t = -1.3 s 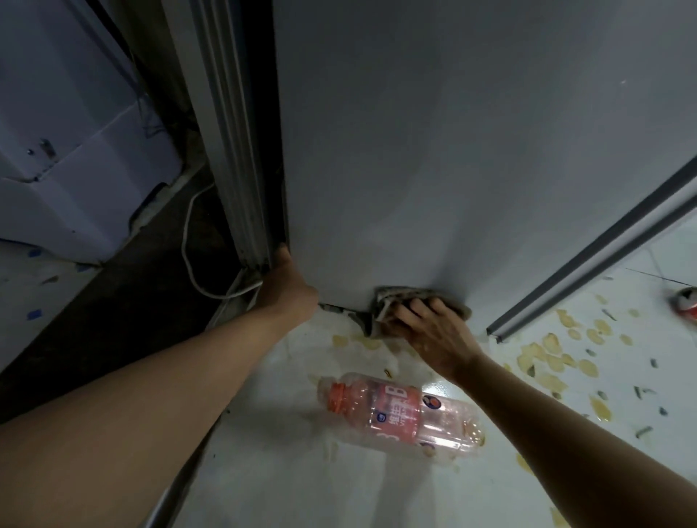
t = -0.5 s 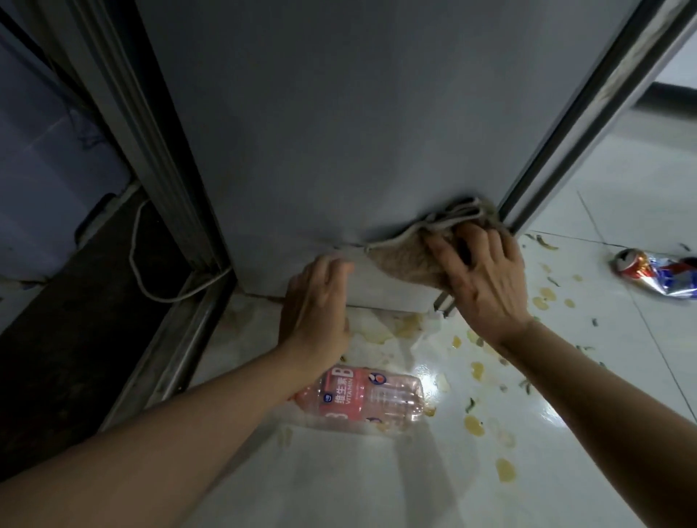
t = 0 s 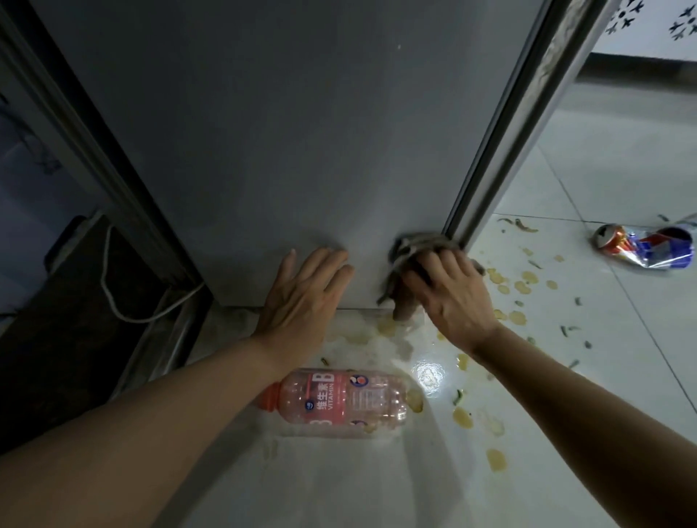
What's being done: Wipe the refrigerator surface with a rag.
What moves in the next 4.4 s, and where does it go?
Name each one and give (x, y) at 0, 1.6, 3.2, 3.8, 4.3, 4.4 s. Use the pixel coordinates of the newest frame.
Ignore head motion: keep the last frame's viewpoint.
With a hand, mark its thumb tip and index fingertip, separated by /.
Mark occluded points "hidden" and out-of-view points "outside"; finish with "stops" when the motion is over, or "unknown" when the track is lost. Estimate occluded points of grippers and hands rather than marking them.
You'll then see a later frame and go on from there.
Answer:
brown-grey rag: (416, 267) (390, 304) (207, 279) (221, 279) outside hidden
left hand: (314, 304)/(344, 273) (214, 297)/(192, 271) (168, 301)/(167, 243) (98, 305)/(111, 224) unknown
right hand: (418, 277)/(407, 265) (399, 308)/(410, 306) (198, 285)/(202, 283) (221, 292)/(227, 258) outside unknown

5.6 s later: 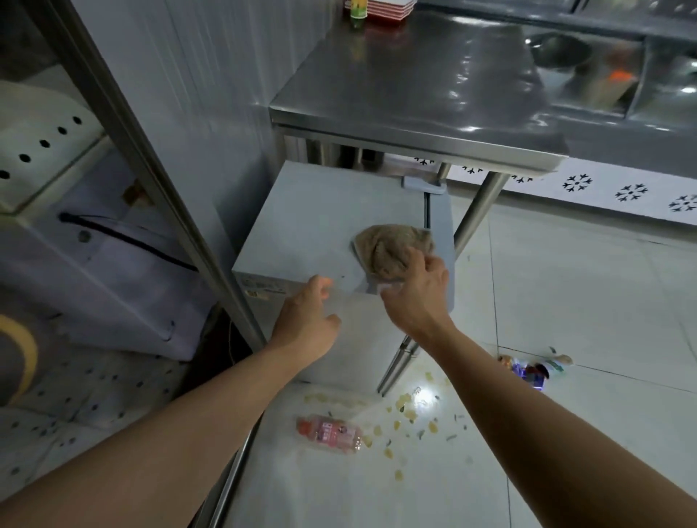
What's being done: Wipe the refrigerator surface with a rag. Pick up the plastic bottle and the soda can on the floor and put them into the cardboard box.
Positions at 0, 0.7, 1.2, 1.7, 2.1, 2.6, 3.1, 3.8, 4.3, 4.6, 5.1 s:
clear plastic bottle with pink label: (330, 432) (330, 432) (330, 432) (332, 430) (332, 434) (360, 463) (429, 503) outside (464, 518) (461, 511) (557, 491)
left hand: (333, 314)/(330, 282) (309, 424)/(313, 392) (314, 470)/(316, 440) (333, 448)/(338, 425) (334, 452)/(342, 427) (364, 489)/(367, 456) outside/(443, 500) outside outside/(477, 513) outside/(475, 506) outside/(581, 485)
right hand: (388, 286)/(406, 248) (350, 439)/(369, 399) (354, 473)/(366, 442) (361, 476)/(374, 450) (366, 477)/(380, 452) (401, 515)/(421, 484) outside outside outside outside outside

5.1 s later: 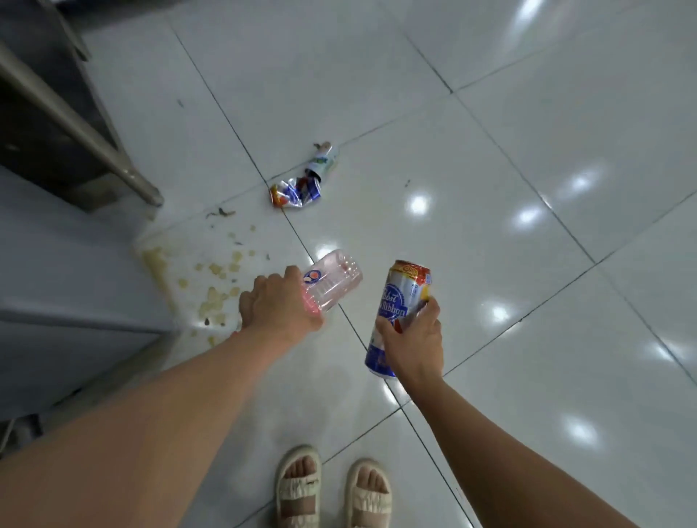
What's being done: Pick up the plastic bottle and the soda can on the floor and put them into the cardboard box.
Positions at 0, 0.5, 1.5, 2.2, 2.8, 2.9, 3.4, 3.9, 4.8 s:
clear plastic bottle with pink label: (310, 292) outside outside outside outside outside outside outside outside
tall blue and silver Pabst can: (397, 318) outside hidden outside outside outside outside outside outside
left hand: (320, 312)/(296, 277) outside unknown
right hand: (381, 319)/(422, 299) outside unknown

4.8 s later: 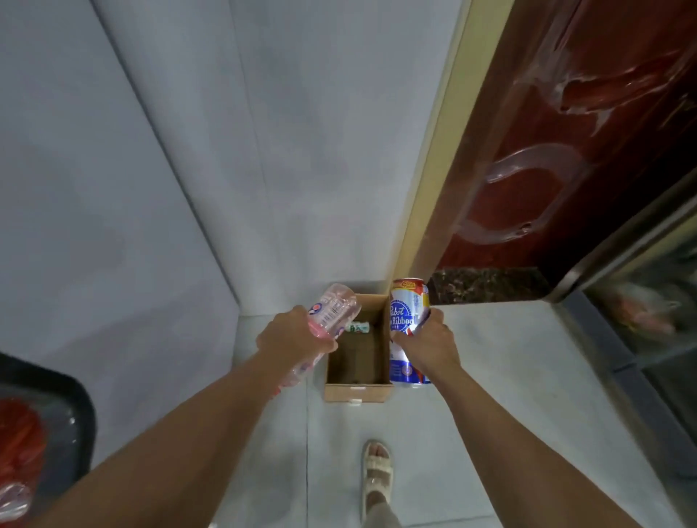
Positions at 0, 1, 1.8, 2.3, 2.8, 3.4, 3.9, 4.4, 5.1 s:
clear plastic bottle with pink label: (320, 327) (346, 354) (347, 366) (347, 361) (347, 361) (347, 361) (347, 361) hidden hidden
tall blue and silver Pabst can: (409, 331) (376, 343) (364, 362) (365, 366) (365, 366) (365, 366) (365, 366) hidden hidden
left hand: (336, 342)/(312, 323) (361, 340)/(342, 337) (358, 360)/(344, 356) (357, 323)/(347, 319) (357, 290)/(340, 283) (377, 334)/(332, 319) outside unknown
right hand: (391, 331)/(423, 314) (367, 344)/(381, 336) (362, 363)/(375, 356) (367, 331)/(380, 322) (377, 297)/(394, 281) (407, 324)/(414, 283) (330, 510)/(324, 410) unknown

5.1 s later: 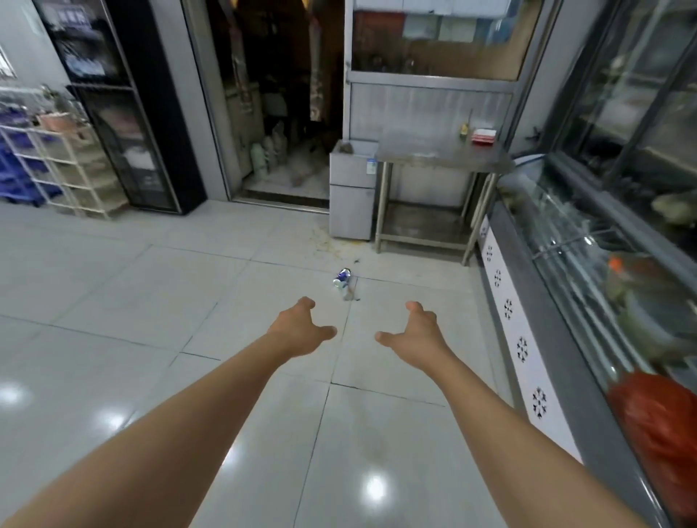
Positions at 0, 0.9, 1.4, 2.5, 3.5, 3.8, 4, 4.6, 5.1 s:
white and green can: (346, 292) (346, 292) (346, 292) (346, 292) (345, 291) (352, 286) (355, 284) (357, 275) (355, 284)
left hand: (336, 326)/(312, 303) (301, 195)/(292, 191) (328, 177)/(321, 175) (338, 217)/(337, 217) (338, 277)/(335, 274) (342, 277)/(336, 276) (344, 281)/(337, 277) (338, 276)/(334, 274) (343, 284)/(336, 282)
right hand: (374, 330)/(407, 302) (321, 201)/(343, 194) (343, 182)/(359, 179) (344, 220)/(357, 222) (341, 290)/(350, 290) (347, 285)/(356, 285) (348, 283)/(358, 283) (350, 274)/(360, 275) (349, 282)/(359, 284)

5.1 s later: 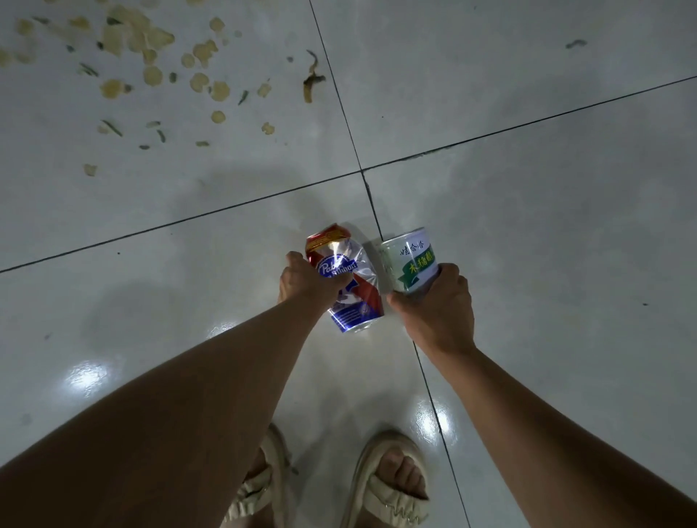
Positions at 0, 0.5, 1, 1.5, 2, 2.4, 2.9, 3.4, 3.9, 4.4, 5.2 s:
crushed Pabst can: (344, 278) (349, 269) (305, 173) hidden hidden hidden hidden hidden hidden hidden hidden
white and green can: (412, 265) (423, 262) (534, 119) hidden hidden hidden hidden hidden hidden hidden hidden
left hand: (351, 272)/(306, 259) (345, 265)/(325, 260) (277, 163)/(272, 154) unknown
right hand: (388, 285)/(432, 267) (400, 284)/(441, 264) (488, 195)/(589, 138) unknown

